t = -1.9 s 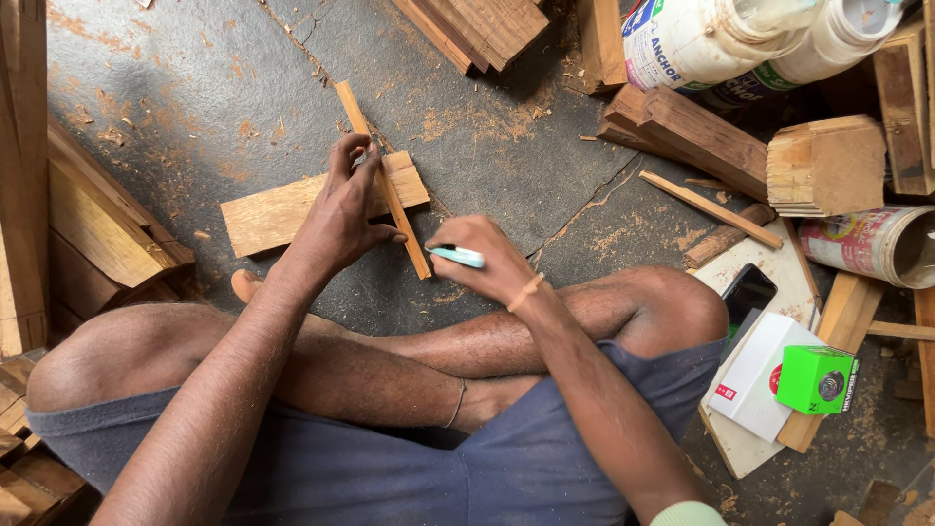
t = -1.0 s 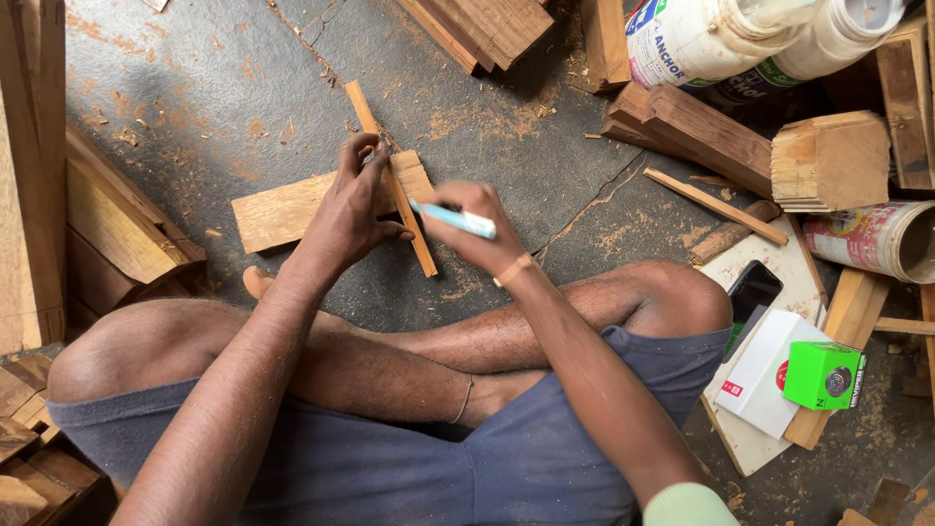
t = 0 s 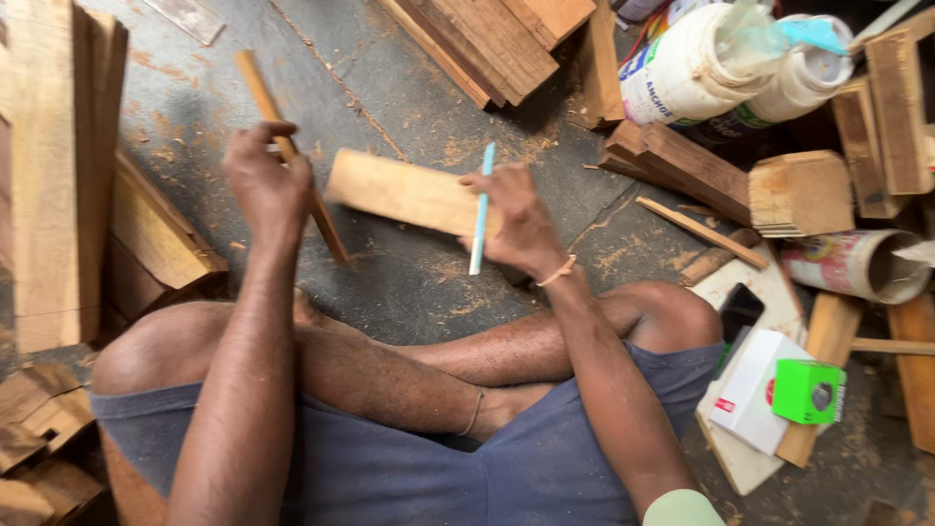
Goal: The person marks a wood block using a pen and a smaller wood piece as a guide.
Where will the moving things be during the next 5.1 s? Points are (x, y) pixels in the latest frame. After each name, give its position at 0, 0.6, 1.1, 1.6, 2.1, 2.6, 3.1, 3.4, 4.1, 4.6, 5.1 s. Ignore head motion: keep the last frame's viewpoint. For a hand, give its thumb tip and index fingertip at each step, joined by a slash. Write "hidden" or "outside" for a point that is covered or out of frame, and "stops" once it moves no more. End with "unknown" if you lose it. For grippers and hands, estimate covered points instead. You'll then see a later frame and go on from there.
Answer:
light blue pen: (482, 209) (531, 208) (459, 232) (453, 233) (452, 232) (451, 231) (452, 229) (457, 226) (451, 230) (450, 232) (445, 252)
thin wooden guide strip: (292, 156) (399, 227) stops
flat light wood block: (416, 196) (468, 221) (467, 212) stops
left hand: (298, 162)/(296, 137) (402, 243)/(410, 179) (399, 271)/(398, 184) (395, 268)/(402, 183) (402, 272)/(397, 184) (414, 273)/(392, 187) stops
right hand: (464, 237)/(465, 186) (499, 202)/(496, 188) (431, 226)/(425, 218) (426, 227)/(421, 219) (425, 225)/(419, 216) (424, 226)/(419, 217) (427, 227)/(423, 217) (429, 221)/(425, 212) (427, 225)/(422, 215) (423, 226)/(420, 217) (423, 243)/(425, 244)

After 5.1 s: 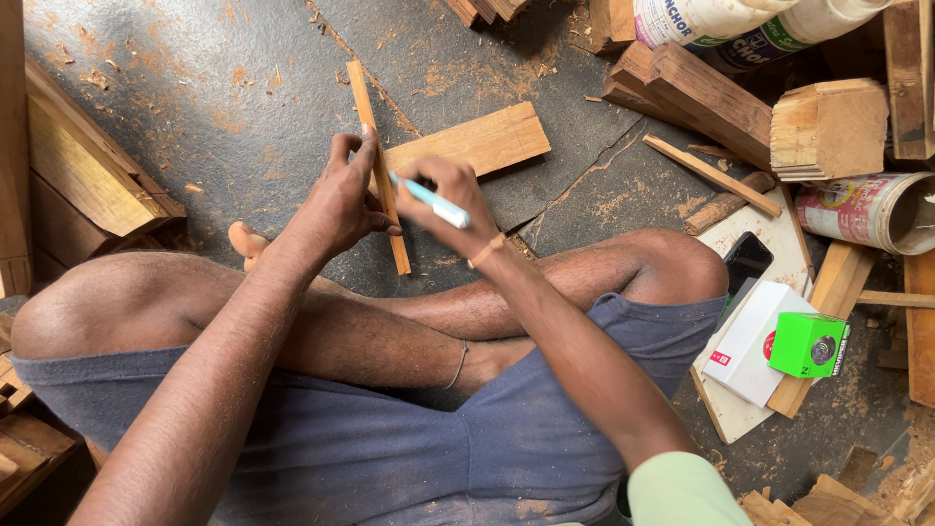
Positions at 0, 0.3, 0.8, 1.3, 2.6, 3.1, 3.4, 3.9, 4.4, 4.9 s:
light blue pen: (431, 200) (458, 207) (434, 218) (501, 147) (422, 114) (373, 232) (394, 250) (461, 161) (525, 159) (525, 161)
thin wooden guide strip: (378, 168) (381, 162) (378, 163) (368, 162) (283, 198) (283, 198) (342, 239) (411, 145) (509, 166) (513, 162)
flat light wood block: (457, 150) (457, 150) (457, 150) (446, 164) outside stops
light wood block with angled end: hidden hidden hidden hidden hidden (176, 417) (184, 436) (99, 493) (385, 168) (370, 164)
left hand: (394, 226)/(370, 126) (393, 224)/(371, 124) (392, 224)/(369, 125) (373, 164)/(353, 104) (54, 398)/outside (255, 459)/(159, 451) (226, 478)/(160, 455) outside (365, 212)/(379, 134) (335, 165)/(352, 140)
right hand: (406, 190)/(408, 192) (429, 208)/(426, 200) (413, 209)/(410, 207) (475, 193)/(475, 116) (381, 105)/(392, 75) (358, 252)/(352, 224) (376, 269)/(373, 237) (462, 163)/(443, 149) (524, 157)/(521, 153) (511, 176)/(519, 156)

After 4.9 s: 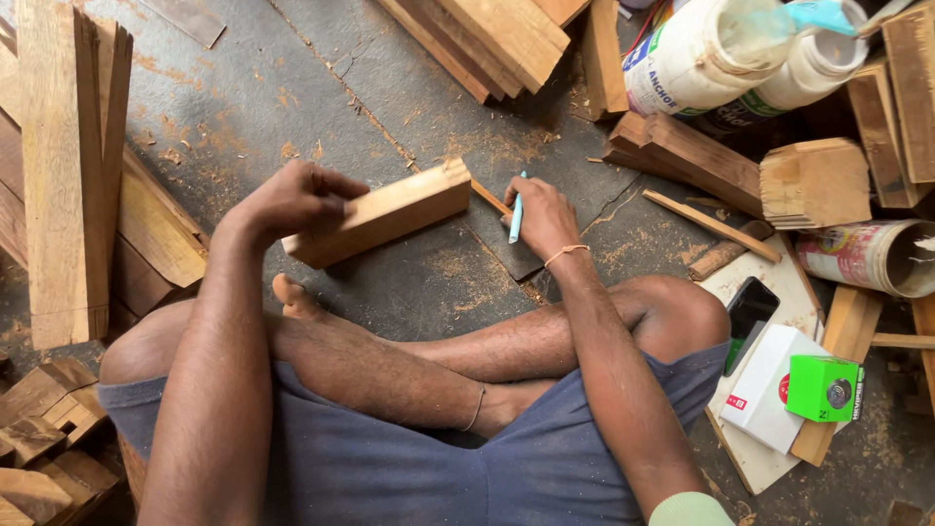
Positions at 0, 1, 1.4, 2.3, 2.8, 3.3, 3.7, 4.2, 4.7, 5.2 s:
light blue pen: (517, 209) (484, 204) (481, 195) (484, 203) (486, 203) (487, 206) (489, 208) (492, 206) (485, 222) (483, 227)
light wood block with angled end: (380, 213) (362, 211) (362, 210) (361, 212) (363, 211) (362, 211) (364, 210) (357, 223) stops
left hand: (349, 214)/(365, 193) (387, 243)/(385, 180) (386, 240)/(390, 179) (383, 242)/(393, 179) (386, 242)/(392, 179) (384, 241)/(392, 178) (384, 240)/(393, 179) (383, 256)/(390, 196) (378, 246)/(394, 203) (380, 249)/(398, 204)
right hand: (505, 222)/(511, 205) (456, 187)/(444, 191) (443, 227)/(440, 216) (442, 229)/(441, 219) (443, 228)/(442, 218) (444, 227)/(443, 220) (444, 226)/(442, 220) (442, 200)/(446, 192) (439, 211)/(443, 208) (439, 211)/(442, 210)

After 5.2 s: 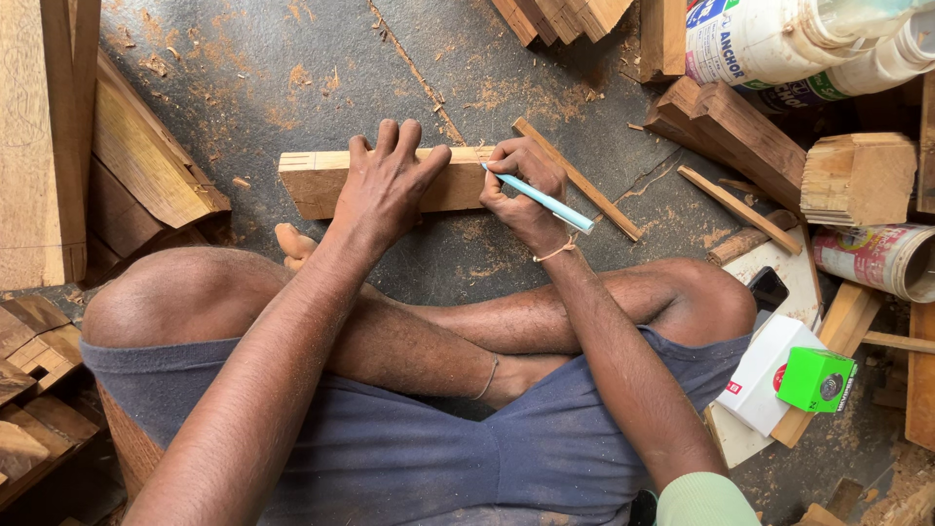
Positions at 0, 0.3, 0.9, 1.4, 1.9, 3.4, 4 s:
light blue pen: (538, 197) (538, 196) (537, 196) (572, 174) (550, 186) (526, 224) (523, 225)
light wood block with angled end: (389, 180) (389, 181) (388, 183) (405, 171) (439, 174) (523, 209) (522, 208)
left hand: (408, 204)/(438, 156) (409, 203)/(437, 156) (409, 203)/(437, 157) (434, 203)/(457, 137) (410, 191)/(434, 140) (426, 208)/(455, 153) (428, 211)/(455, 153)
right hand: (488, 171)/(495, 172) (489, 171)/(495, 173) (487, 172)/(494, 173) (511, 152)/(519, 147) (485, 179)/(486, 171) (475, 221)/(483, 219) (474, 221)/(482, 221)

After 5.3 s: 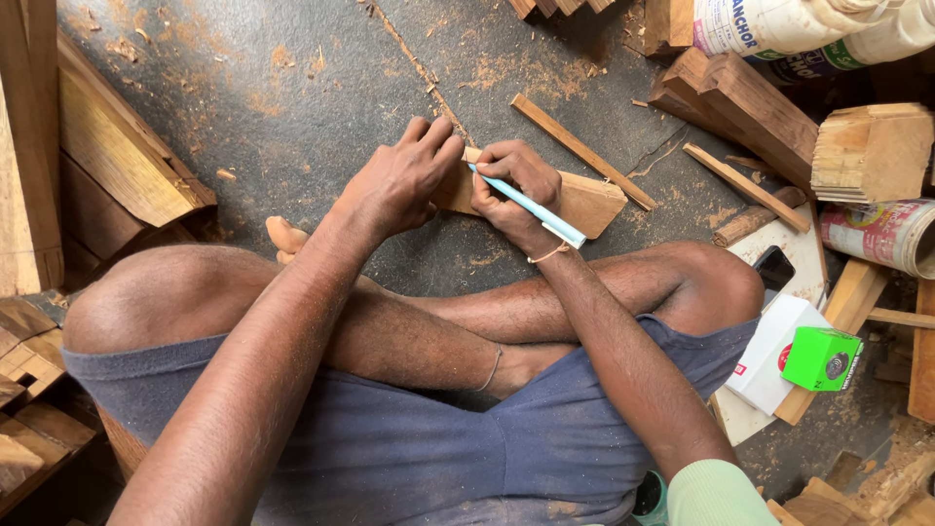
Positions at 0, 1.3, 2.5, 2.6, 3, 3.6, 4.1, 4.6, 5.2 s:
light blue pen: (526, 203) (529, 199) (604, 154) (628, 142) (568, 151) (475, 137) (518, 146) (501, 151) (498, 153)
thin wooden guide strip: (584, 152) (584, 152) (584, 152) (584, 152) (565, 150) (454, 121) (442, 124) (444, 127) (444, 137)
light wood block with angled end: (526, 193) (526, 190) (454, 163) (417, 150) (363, 143) (373, 158) stops
left hand: (427, 213)/(451, 150) (429, 213)/(450, 146) (368, 188)/(375, 112) (334, 171)/(336, 102) (391, 144)/(389, 110) (448, 180)/(460, 77) (442, 199)/(440, 81) (429, 203)/(447, 96) (432, 211)/(448, 89)
right hand: (477, 170)/(488, 171) (477, 167)/(487, 168) (553, 119)/(553, 119) (573, 109)/(570, 106) (567, 159)/(574, 134) (464, 118)/(481, 108) (488, 121)/(486, 106) (471, 131)/(471, 122) (469, 132)/(469, 124)

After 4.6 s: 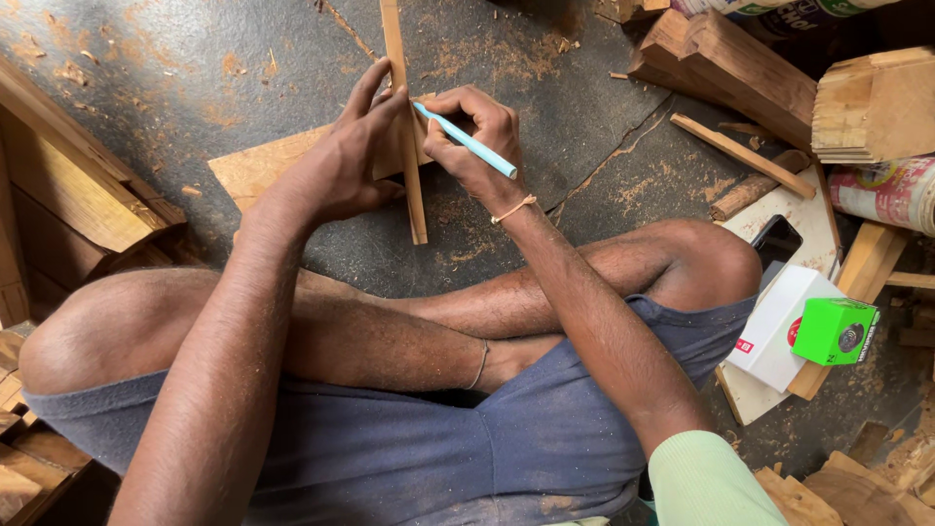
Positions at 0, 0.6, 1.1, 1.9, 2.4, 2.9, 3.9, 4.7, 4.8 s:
light blue pen: (465, 139) (462, 142) (462, 133) (461, 134) (476, 219) (452, 157) (461, 132) (470, 145) (455, 135)
left hand: (399, 199)/(403, 87) (403, 207)/(402, 80) (413, 204)/(403, 88) stops
right hand: (432, 121)/(430, 112) (430, 122)/(428, 114) (427, 117)/(426, 111) (424, 116)/(426, 111) (452, 195)/(453, 195) (429, 133)/(426, 127) (429, 123)/(425, 102) (445, 130)/(442, 126) (432, 125)/(429, 116)

